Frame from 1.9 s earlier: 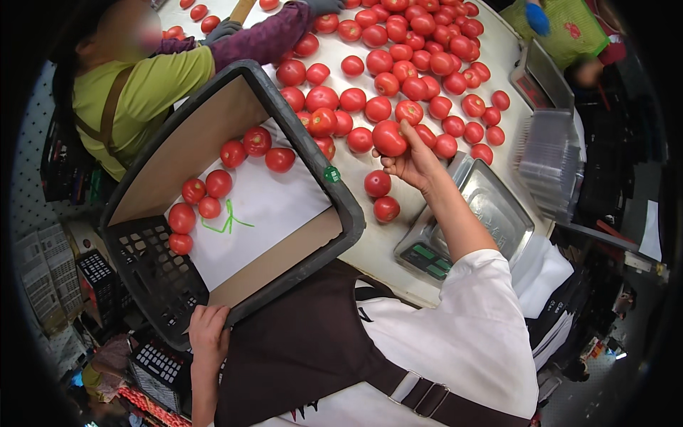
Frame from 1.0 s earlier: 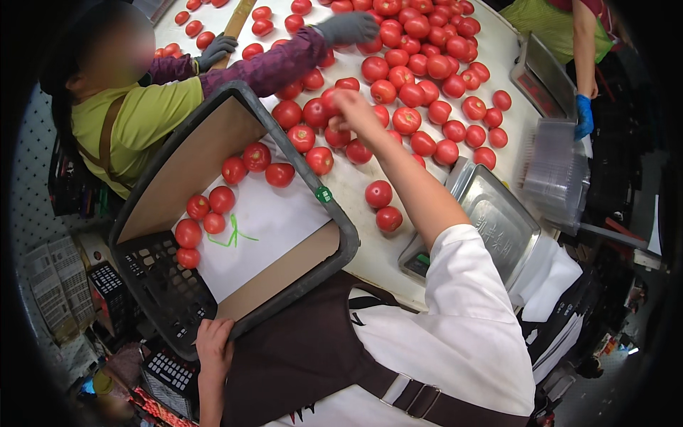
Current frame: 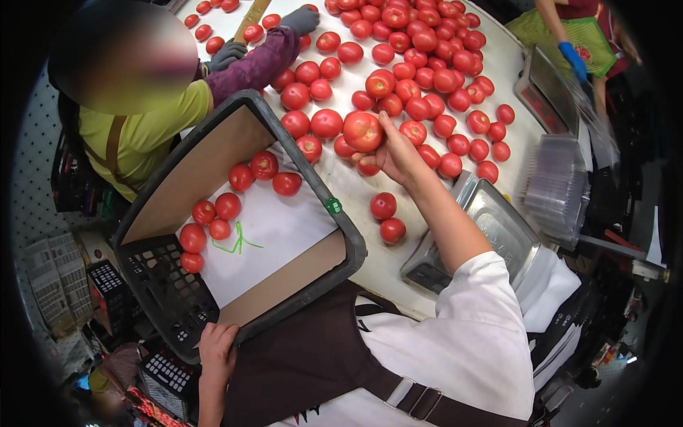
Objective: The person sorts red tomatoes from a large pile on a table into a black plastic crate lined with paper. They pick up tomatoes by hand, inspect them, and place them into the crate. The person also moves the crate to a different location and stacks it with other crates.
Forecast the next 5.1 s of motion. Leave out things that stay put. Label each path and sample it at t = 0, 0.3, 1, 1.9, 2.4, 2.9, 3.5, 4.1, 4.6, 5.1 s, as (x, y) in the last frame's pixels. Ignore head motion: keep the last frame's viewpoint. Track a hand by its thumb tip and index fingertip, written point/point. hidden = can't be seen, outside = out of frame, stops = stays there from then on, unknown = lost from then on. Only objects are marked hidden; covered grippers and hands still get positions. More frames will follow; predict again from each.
open black crate lined with cardboard and paper: (235, 224) (233, 224) (236, 224) (232, 226) (227, 247) (227, 237) (221, 244) (214, 291) (186, 321) (175, 290)
large red tomato: (363, 131) (363, 137) (386, 109) (379, 91) hidden hidden hidden hidden hidden hidden
left hand: (233, 344)/(236, 329) (233, 345)/(236, 328) (234, 344)/(237, 328) (240, 347)/(239, 331) (152, 313)/(141, 305) (157, 292)/(157, 289) (169, 290)/(165, 285) (185, 317)/(184, 314) (177, 347)/(177, 346) (159, 374)/(153, 381)
right hand: (382, 112)/(358, 125) (368, 130)/(367, 124) (393, 115)/(399, 110) (296, 178)/(300, 151) (314, 162)/(315, 145) (319, 156)/(322, 142) (316, 180)/(308, 166) (259, 256)/(252, 250) (170, 295)/(170, 290) (156, 273)/(161, 265)

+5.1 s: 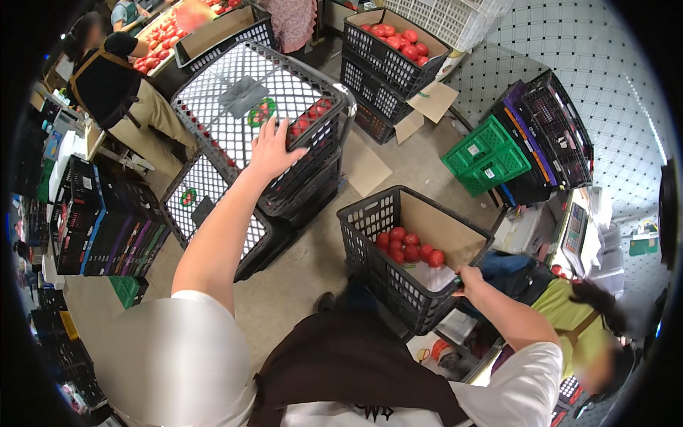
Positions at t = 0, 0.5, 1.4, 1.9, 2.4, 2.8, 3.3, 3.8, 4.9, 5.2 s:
open black crate lined with cardboard and paper: (414, 256) (409, 195) (391, 176) (400, 193) stops
left hand: (300, 153)/(286, 120) (284, 168)/(281, 133) (274, 171)/(275, 134) (275, 170)/(276, 135) (292, 170)/(289, 130) (291, 179)/(288, 139) (270, 192)/(270, 152) (272, 200)/(272, 161) (278, 200)/(276, 164) (280, 201)/(277, 166)
right hand: (456, 270)/(457, 273) (429, 201)/(430, 208) (414, 193)/(418, 198) (371, 98)/(368, 97) (334, 87)/(333, 96) (336, 94)/(334, 105) (327, 98)/(325, 111) (333, 102)/(334, 113) stops

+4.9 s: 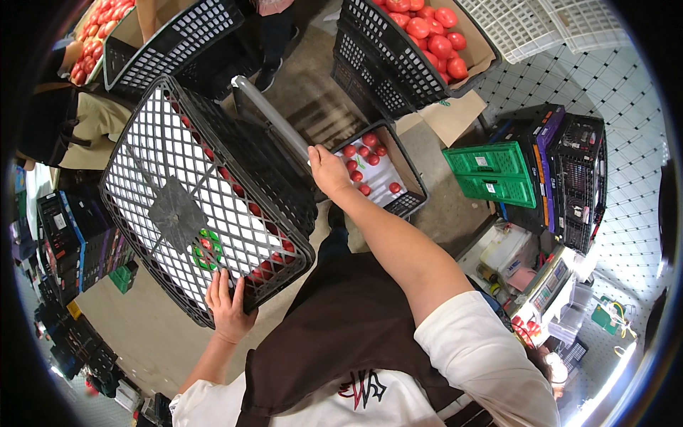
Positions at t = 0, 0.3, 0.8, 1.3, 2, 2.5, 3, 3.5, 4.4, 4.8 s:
black crate full of tomatoes: (208, 197) (208, 197) (208, 197) (208, 197) (208, 197) (208, 197) (208, 197) (208, 197) (236, 201) (247, 208)
black lattice crate lid: (179, 211) (179, 211) (179, 211) (179, 211) (179, 211) (179, 211) (179, 211) (179, 211) (226, 192) (242, 200)
white paper sheet with green logo: (184, 209) (184, 209) (184, 209) (184, 209) (184, 209) (184, 209) (184, 209) (184, 209) (228, 193) (241, 199)
left hand: (250, 304)/(240, 278) (252, 306)/(242, 279) (259, 309)/(248, 276) (252, 305)/(243, 276) (240, 292)/(229, 265) (223, 247)/(216, 227) (245, 247)/(233, 217) (186, 346)/(177, 337) (130, 192)/(138, 193) (157, 210)/(165, 212)
right hand: (311, 148)/(314, 155) (310, 148)/(313, 154) (318, 145)/(321, 152) (311, 145)/(314, 152) (359, 206)/(357, 207) (374, 323)/(370, 316) (331, 381)/(328, 379) (338, 380)/(335, 377) (249, 346)/(249, 340) (275, 354)/(271, 350)

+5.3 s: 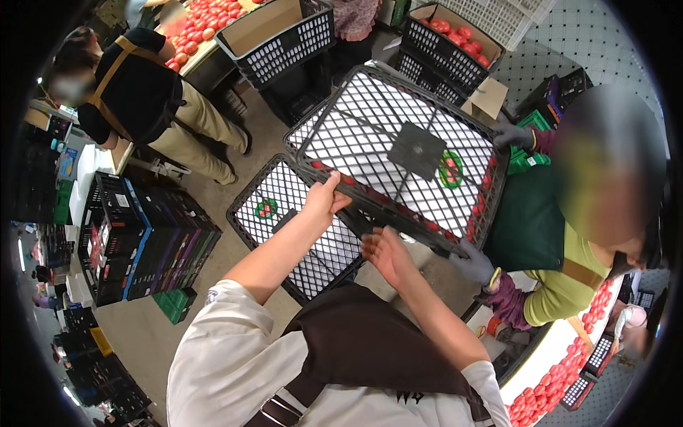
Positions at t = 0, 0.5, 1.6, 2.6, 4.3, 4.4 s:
black crate full of tomatoes: (403, 169) (436, 181) (438, 202) (458, 217) (450, 211) (450, 211)
black lattice crate lid: (414, 152) (449, 175) (446, 195) (474, 211) (466, 202) (467, 201)
white paper sheet with green logo: (403, 155) (440, 176) (437, 200) (459, 211) (450, 214) (450, 214)
left hand: (335, 175)/(342, 184) (380, 119)/(359, 115) (364, 190)/(366, 200) (383, 194)/(377, 197) (387, 203)/(382, 203) (387, 203)/(380, 203)
right hand: (391, 230)/(376, 234) (426, 225)/(409, 228) (432, 259)/(433, 268) (456, 301)/(451, 305) (429, 272)/(421, 274) (429, 271)/(422, 275)

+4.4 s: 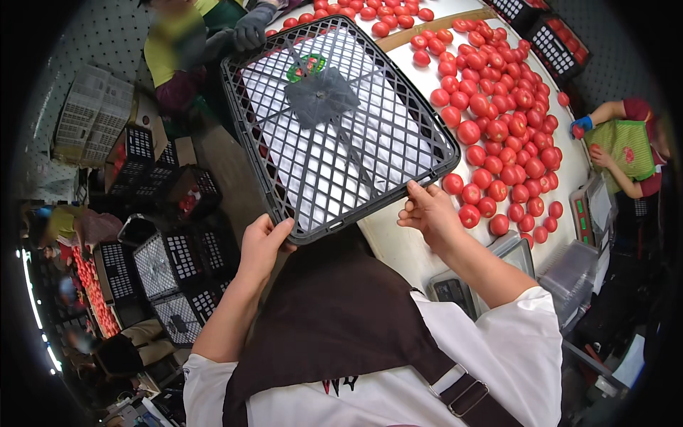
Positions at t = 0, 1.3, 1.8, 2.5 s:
black lattice crate lid: (324, 102) (275, 68) (211, 158) (181, 317)
white paper sheet with green logo: (336, 130) (332, 129) (346, 122) (295, 184)
left hand: (290, 221)/(288, 230) (219, 205)/(218, 199) (182, 289)/(181, 275) (188, 373)/(179, 354)
right hand: (411, 183)/(411, 196) (394, 186)/(391, 158) (410, 127)/(409, 120) (368, 220)/(361, 189)

